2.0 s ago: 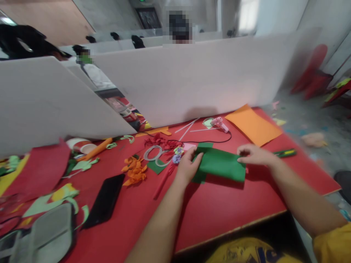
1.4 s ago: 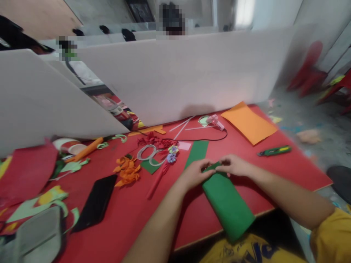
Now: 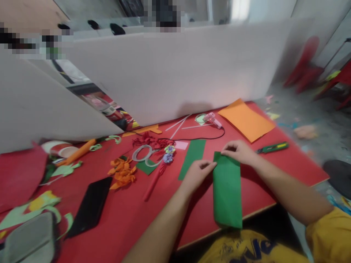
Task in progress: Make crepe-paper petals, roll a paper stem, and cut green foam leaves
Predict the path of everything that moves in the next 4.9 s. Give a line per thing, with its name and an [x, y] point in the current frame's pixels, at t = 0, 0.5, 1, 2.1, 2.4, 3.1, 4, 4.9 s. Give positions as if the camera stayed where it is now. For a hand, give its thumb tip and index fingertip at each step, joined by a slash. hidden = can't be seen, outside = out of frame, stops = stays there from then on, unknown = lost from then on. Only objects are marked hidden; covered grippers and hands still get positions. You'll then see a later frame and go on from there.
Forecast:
green paper sheet: [228, 191] [228, 187] [224, 165] [227, 176] [228, 182] [213, 168] [211, 164] [221, 159]
left hand: [218, 163]/[216, 171] [225, 171]/[217, 179] [215, 167]/[212, 171] [212, 164]/[212, 168] [216, 167]/[215, 175] [195, 157]/[193, 166] [207, 158]/[205, 166] [217, 165]/[207, 145]
right hand: [220, 153]/[221, 154] [223, 156]/[225, 154] [229, 141]/[233, 142] [225, 162]/[223, 157] [217, 165]/[217, 167] [230, 151]/[232, 153] [225, 144]/[223, 140] [219, 150]/[218, 147]

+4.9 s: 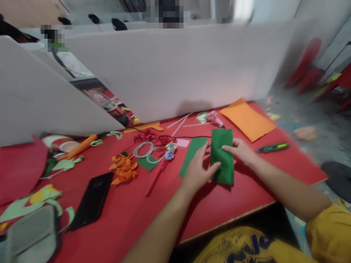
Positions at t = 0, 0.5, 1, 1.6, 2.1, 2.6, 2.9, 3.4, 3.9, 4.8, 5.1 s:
green paper sheet: [222, 157] [217, 157] [220, 175] [214, 181] [214, 156] [218, 153] [219, 153] [216, 151] [213, 150] [208, 149] [213, 146]
left hand: [218, 163]/[209, 143] [205, 157]/[208, 154] [202, 168]/[208, 148] [204, 158]/[206, 144] [195, 149]/[188, 140] [202, 155]/[200, 150] [209, 156]/[205, 150] [204, 152]/[202, 146] [193, 147]/[198, 146] [193, 145]/[193, 144] [199, 151]/[197, 146]
right hand: [221, 148]/[220, 145] [226, 151]/[222, 144] [230, 152]/[231, 143] [224, 161]/[230, 159] [228, 143]/[232, 144] [231, 135]/[235, 137] [228, 143]/[234, 141] [229, 143]/[228, 137] [228, 142]/[230, 138] [228, 143]/[226, 136] [229, 141]/[229, 138]

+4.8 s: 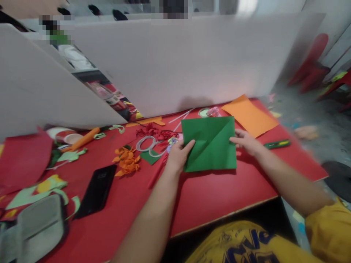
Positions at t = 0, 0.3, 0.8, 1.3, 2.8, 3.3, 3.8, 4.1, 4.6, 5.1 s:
green paper sheet: [210, 144] [214, 142] [216, 155] [213, 156] [210, 168] [212, 169] [213, 187] [215, 169] [215, 162] [214, 166]
left hand: [196, 140]/[195, 139] [201, 146]/[199, 141] [189, 152]/[193, 155] [212, 152]/[211, 151] [204, 145]/[203, 148] [203, 145]/[200, 151] [215, 157]/[215, 160] [212, 156]/[209, 164] [204, 155]/[200, 162] [202, 157]/[201, 163]
right hand: [230, 138]/[228, 132] [231, 136]/[231, 134] [231, 142]/[230, 143] [229, 139]/[223, 135] [213, 142]/[214, 144] [214, 142]/[217, 145] [211, 153]/[213, 154] [219, 140]/[220, 142] [222, 135]/[224, 137] [221, 139]/[223, 141]

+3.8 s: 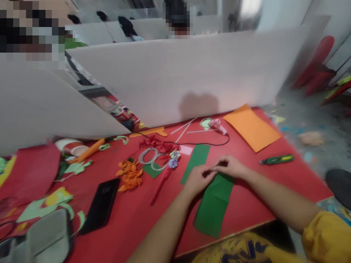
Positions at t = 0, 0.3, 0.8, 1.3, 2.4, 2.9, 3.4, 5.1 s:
green paper sheet: [214, 204] [217, 184] [216, 176] [215, 181] [213, 187] [215, 161] [215, 161] [222, 177]
green utility knife: [277, 159] [277, 159] [277, 159] [277, 159] [277, 159] [277, 159] [277, 159] [262, 162]
left hand: [216, 172]/[216, 175] [214, 171]/[211, 178] [206, 170]/[202, 176] [204, 173]/[202, 178] [210, 174]/[204, 181] [206, 162]/[203, 161] [207, 164]/[200, 154] [219, 190]/[217, 160]
right hand: [213, 169]/[214, 169] [220, 155]/[222, 156] [224, 150]/[225, 151] [222, 154]/[224, 155] [222, 163]/[225, 165] [219, 156]/[218, 156] [219, 155]/[218, 155] [268, 165]/[266, 163]

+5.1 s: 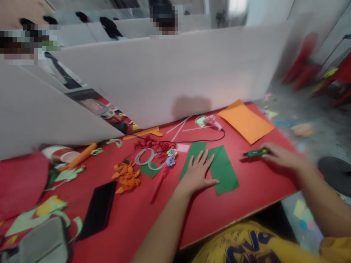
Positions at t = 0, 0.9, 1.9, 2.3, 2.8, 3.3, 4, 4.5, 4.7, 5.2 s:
green utility knife: [257, 153] [220, 164] [221, 161] [222, 159] [221, 163] [220, 158] [218, 163] [219, 163] [221, 163] [225, 160]
right hand: [262, 155]/[261, 154] [226, 166]/[220, 162] [226, 164]/[220, 160] [227, 162]/[221, 158] [227, 164]/[221, 162] [227, 159]/[222, 156] [225, 164]/[219, 163] [226, 164]/[220, 163] [228, 164]/[222, 163] [231, 161]/[225, 160]

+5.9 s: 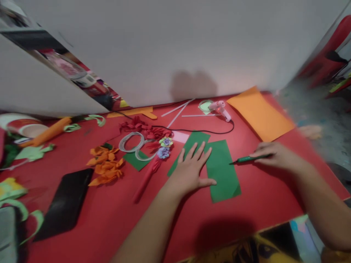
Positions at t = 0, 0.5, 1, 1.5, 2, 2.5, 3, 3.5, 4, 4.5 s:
green paper sheet: [222, 171] [222, 171] [222, 171] [215, 164] [208, 153] [209, 151] [213, 152] [211, 165] [209, 171] [213, 181]
cut green paper piece: hidden [225, 185] [225, 185] [231, 182] [238, 154] [234, 147] [224, 148] [223, 158] [220, 161] [215, 151]
green utility knife: [249, 159] [260, 144] [255, 148] [273, 152] stops
right hand: [255, 161]/[248, 157] [262, 148]/[256, 143] [257, 148]/[255, 145] [237, 189]/[236, 174] [245, 154]/[244, 146] [242, 144]/[238, 136] [230, 157]/[223, 148] [222, 164]/[222, 160] [222, 166]/[221, 163] [224, 168]/[228, 151]

